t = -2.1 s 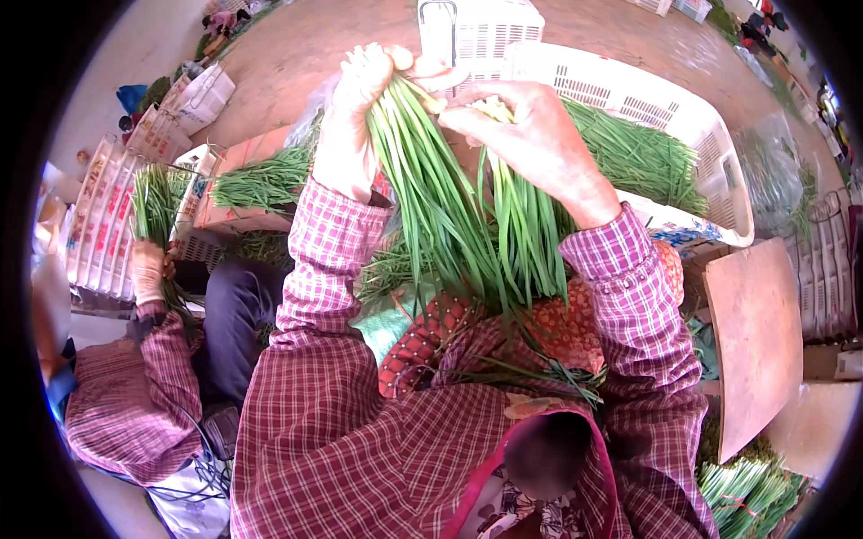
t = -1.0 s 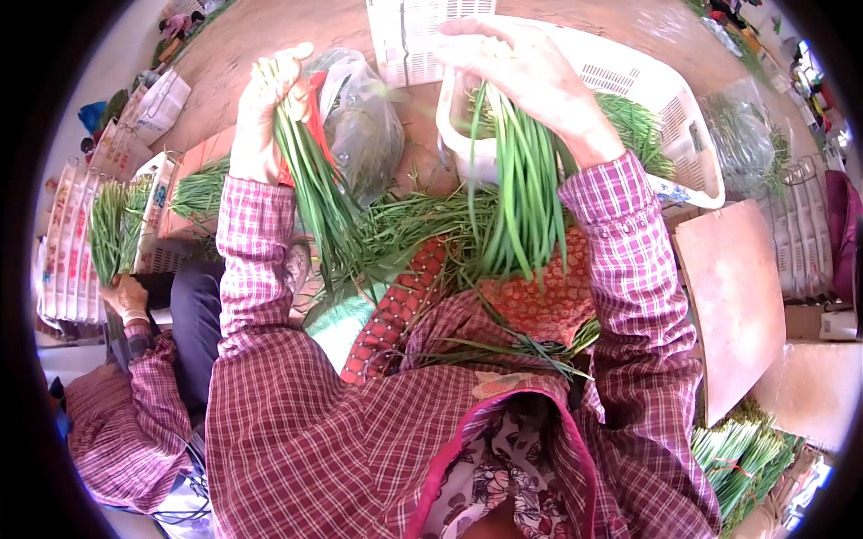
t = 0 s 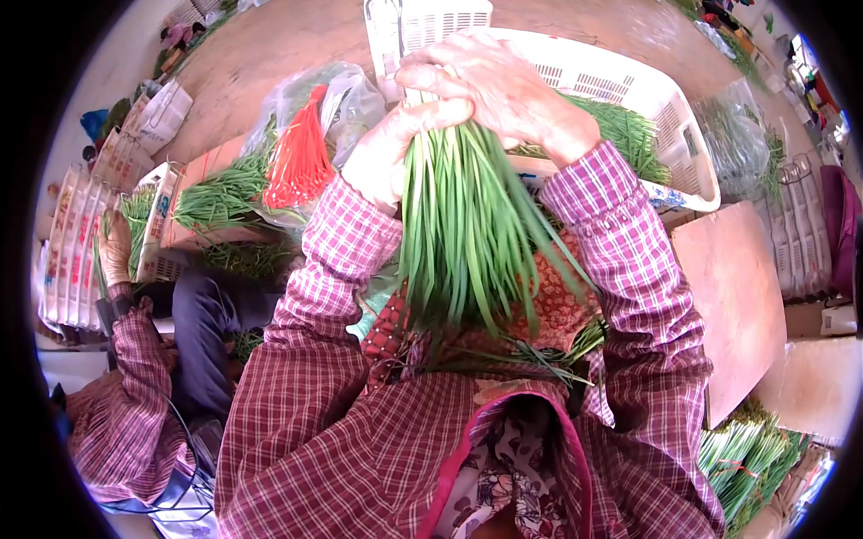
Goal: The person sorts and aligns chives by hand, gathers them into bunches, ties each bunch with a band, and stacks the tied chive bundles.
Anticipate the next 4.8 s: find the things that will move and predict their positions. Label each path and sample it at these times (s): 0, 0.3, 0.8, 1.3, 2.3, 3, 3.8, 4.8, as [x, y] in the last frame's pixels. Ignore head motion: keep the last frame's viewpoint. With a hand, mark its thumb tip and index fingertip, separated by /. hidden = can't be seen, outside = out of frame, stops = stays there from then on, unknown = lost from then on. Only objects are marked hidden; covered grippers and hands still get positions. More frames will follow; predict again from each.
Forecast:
bunch of green chives: [461, 209] [453, 187] [441, 183] [424, 187] [345, 118] [534, 228] [521, 268] [530, 264]
left hand: [442, 105]/[468, 86] [428, 74]/[444, 62] [429, 53]/[437, 38] [410, 79]/[420, 53] [197, 41]/[197, 37] [592, 335]/[602, 332] [584, 374]/[581, 365] [592, 364]/[588, 349]
right hand: [413, 107]/[402, 80] [445, 81]/[460, 78] [434, 96]/[457, 85] [445, 61]/[444, 86] [483, 254]/[470, 250] [612, 191]/[607, 187] [556, 261]/[555, 252] [693, 247]/[680, 244]

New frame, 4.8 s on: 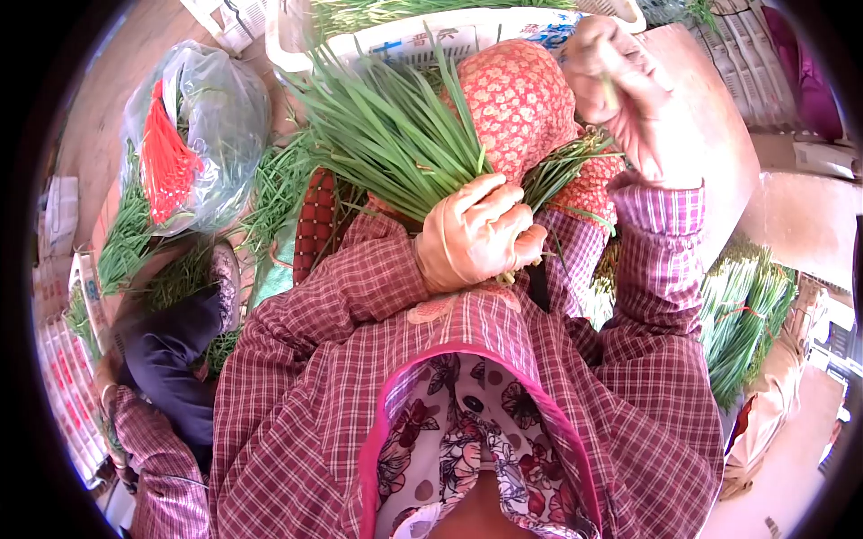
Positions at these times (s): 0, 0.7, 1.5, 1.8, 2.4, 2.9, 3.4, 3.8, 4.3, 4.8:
left hand: [534, 238]/[521, 221] [528, 240]/[519, 234] [523, 244]/[519, 239] [530, 244]/[523, 238] [530, 245]/[523, 239] [525, 226]/[522, 218] [531, 244]/[522, 236] [531, 248]/[523, 238] [533, 229]/[523, 224] [522, 238]/[524, 227]
right hand: [628, 45]/[603, 42] [518, 74]/[510, 60] [465, 137]/[458, 137] [476, 136]/[478, 126] [475, 122]/[464, 120] [464, 162]/[469, 149] [617, 25]/[592, 32] [431, 70]/[448, 58] [428, 43]/[439, 34] [355, 81]/[342, 75]

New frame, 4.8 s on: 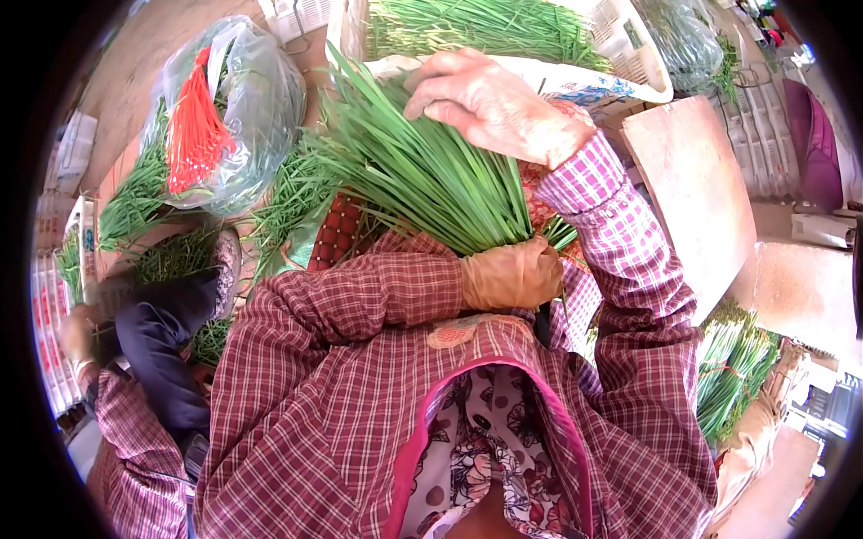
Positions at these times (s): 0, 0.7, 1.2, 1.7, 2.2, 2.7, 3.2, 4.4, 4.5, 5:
bunch of green chives: [434, 168] [431, 166] [429, 168] [441, 164] [411, 158] [429, 137] [424, 164] [425, 168] [419, 167] [283, 112]
left hand: [538, 281]/[541, 272] [535, 279]/[539, 266] [533, 280]/[537, 268] [538, 281]/[539, 272] [543, 284]/[552, 277] [543, 287]/[557, 277] [538, 288]/[552, 278] [534, 285]/[549, 277] [547, 279]/[565, 273] [121, 77]/[123, 77]
right hand: [428, 110]/[416, 100] [463, 142]/[437, 105] [445, 148]/[443, 130] [445, 67]/[461, 51] [394, 177]/[401, 163] [313, 253]/[309, 256] [422, 126]/[430, 119] [333, 122]/[331, 115] [313, 128]/[309, 121] outside

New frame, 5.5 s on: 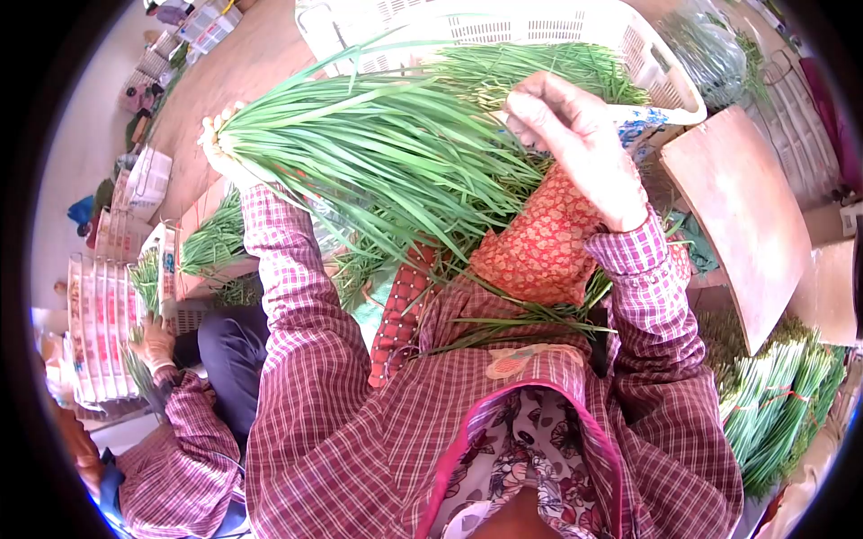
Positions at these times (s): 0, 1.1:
bunch of green chives: [378, 148] [379, 127]
left hand: [210, 123]/[217, 126] [246, 124]/[254, 113]
right hand: [515, 101]/[511, 106] [438, 219]/[423, 193]

